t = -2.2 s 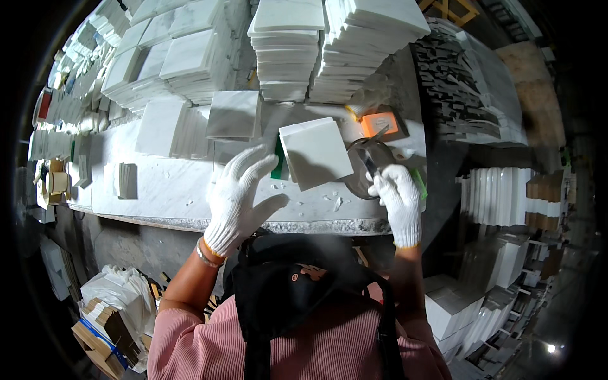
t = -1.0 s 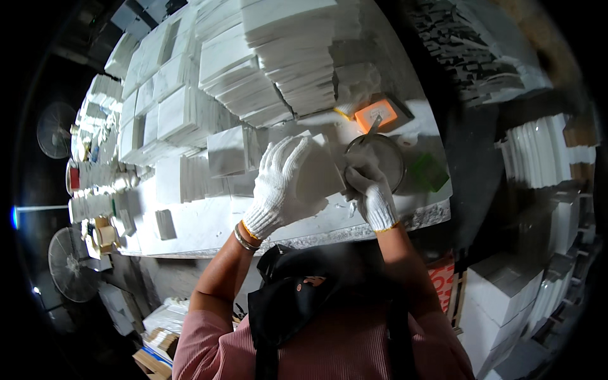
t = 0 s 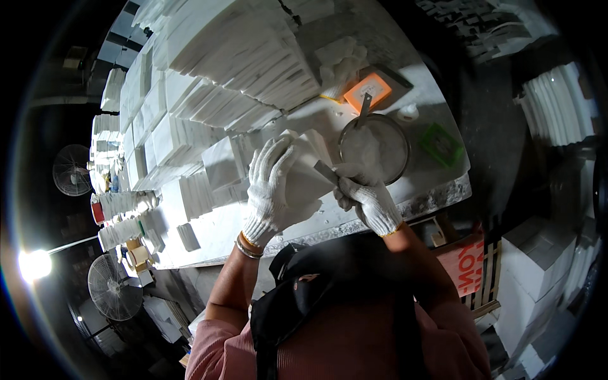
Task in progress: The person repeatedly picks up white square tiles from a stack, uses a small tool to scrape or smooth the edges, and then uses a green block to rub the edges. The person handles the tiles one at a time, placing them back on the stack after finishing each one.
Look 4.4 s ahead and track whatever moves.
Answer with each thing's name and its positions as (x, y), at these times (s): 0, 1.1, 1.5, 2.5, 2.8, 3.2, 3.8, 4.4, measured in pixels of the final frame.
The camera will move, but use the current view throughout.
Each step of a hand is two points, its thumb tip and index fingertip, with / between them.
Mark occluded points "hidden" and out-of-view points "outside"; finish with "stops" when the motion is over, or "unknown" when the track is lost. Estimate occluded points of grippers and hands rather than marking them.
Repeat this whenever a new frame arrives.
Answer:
white square marble tile: hidden (305, 170) (307, 171) (269, 173) (285, 169) (283, 163) (289, 163) (290, 165)
flat metal scraper blade: (327, 172) (339, 172) (343, 171) (358, 132) (302, 150) (293, 168) (298, 149) (303, 145)
right hand: (342, 178)/(330, 169) (354, 193)/(355, 180) (355, 189)/(354, 179) (381, 144)/(375, 128) (331, 140)/(310, 132) (321, 152)/(294, 147) (328, 155)/(313, 142) (332, 164)/(316, 141)

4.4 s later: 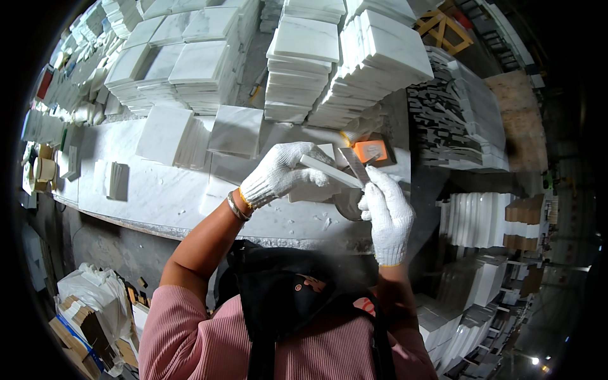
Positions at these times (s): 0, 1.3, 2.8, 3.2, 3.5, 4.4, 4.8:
white square marble tile: (332, 173) (331, 175) (315, 177) stops
flat metal scraper blade: (354, 165) (389, 179) (327, 165) (331, 179) (336, 181) (332, 181) (323, 184)
left hand: (323, 183)/(325, 166) (325, 187)/(325, 167) (304, 214)/(302, 149) (305, 211)/(302, 151) stops
right hand: (370, 190)/(367, 169) (384, 198)/(393, 171) (353, 180)/(348, 168) (351, 196)/(347, 181) (353, 198)/(350, 182) (345, 203)/(344, 184) (336, 203)/(336, 184)

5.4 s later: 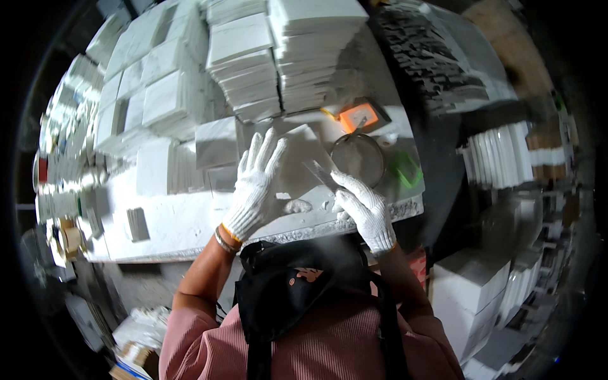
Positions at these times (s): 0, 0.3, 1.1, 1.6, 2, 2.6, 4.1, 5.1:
white square marble tile: (302, 166) (297, 160) hidden hidden hidden hidden (276, 148) (302, 173)
flat metal scraper blade: (321, 176) (345, 185) hidden hidden hidden hidden (376, 198) (374, 164)
left hand: (306, 201)/(284, 138) (329, 216)/(318, 162) (353, 184)/(357, 188) (362, 176)/(366, 180) (365, 174)/(367, 175) (365, 177)/(366, 176) (334, 149)/(343, 150) (299, 166)/(296, 151)
right hand: (340, 197)/(334, 177) (347, 227)/(357, 194) (363, 221)/(388, 194) (359, 222)/(380, 198) (354, 223)/(372, 200) (351, 227)/(353, 222) (355, 220)/(365, 204) (378, 182)/(378, 170)

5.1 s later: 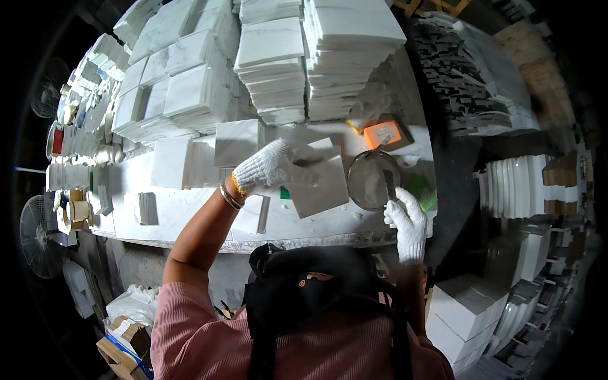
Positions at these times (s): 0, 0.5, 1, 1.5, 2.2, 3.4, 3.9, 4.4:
white square marble tile: (317, 186) (318, 181) (318, 181) (318, 181) (328, 181) stops
flat metal scraper blade: (389, 185) (384, 202) hidden hidden (383, 203) hidden hidden hidden
green sanding block: (422, 193) (422, 193) (422, 193) (422, 193) (419, 189) (371, 183) (367, 179) (367, 161)
left hand: (315, 179)/(315, 162) (299, 207)/(293, 157) (312, 219)/(296, 159) (300, 208)/(305, 150) (327, 219)/(314, 156) (333, 208)/(326, 157) stops
right hand: (391, 204)/(393, 192) (386, 206)/(390, 200) (342, 185)/(358, 149) (345, 160)/(348, 147) (419, 199)/(432, 176) (362, 184)/(371, 154) (359, 186)/(372, 150) (363, 168)/(369, 148)

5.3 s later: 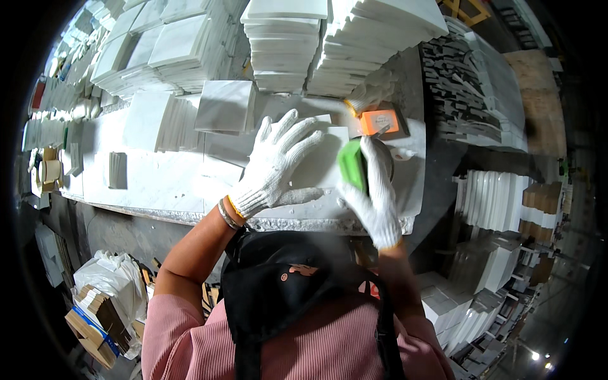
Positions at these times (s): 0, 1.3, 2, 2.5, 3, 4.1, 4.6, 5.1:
green sanding block: (352, 166) (369, 155) (367, 149) (380, 161) (355, 177) (406, 196) stops
right hand: (342, 179)/(363, 138) (366, 159)/(379, 140) (364, 154)/(377, 136) (380, 160)/(383, 139) (344, 181)/(381, 142) (399, 195)/(422, 179) (350, 131)/(368, 108) (369, 141)/(370, 127)

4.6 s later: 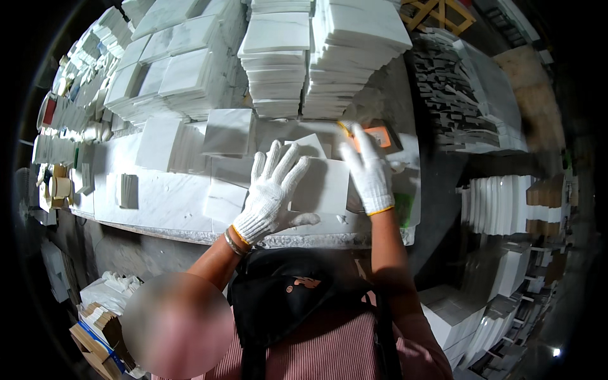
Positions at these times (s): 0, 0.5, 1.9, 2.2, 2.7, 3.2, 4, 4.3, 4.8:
white square marble tile: (319, 185) (321, 186) (299, 220) (292, 216) (292, 210) (278, 186) (298, 192) (293, 183) (294, 178)
thin metal blade: hidden hidden (330, 171) (322, 186) hidden hidden hidden hidden hidden
left hand: (315, 219)/(304, 158) (318, 218)/(306, 160) (284, 206)/(294, 201) (279, 203)/(286, 194) (278, 200)/(287, 189) (257, 176)/(269, 167) (264, 181)/(280, 175) (257, 177)/(272, 169) (242, 165)/(285, 159)
right hand: (343, 150)/(359, 127) (363, 158)/(364, 145) (350, 165)/(338, 161) (345, 187)/(336, 167) (327, 216)/(328, 189) (338, 225)/(340, 203) (333, 177)/(331, 154) (328, 219)/(340, 185) (334, 198)/(334, 175)

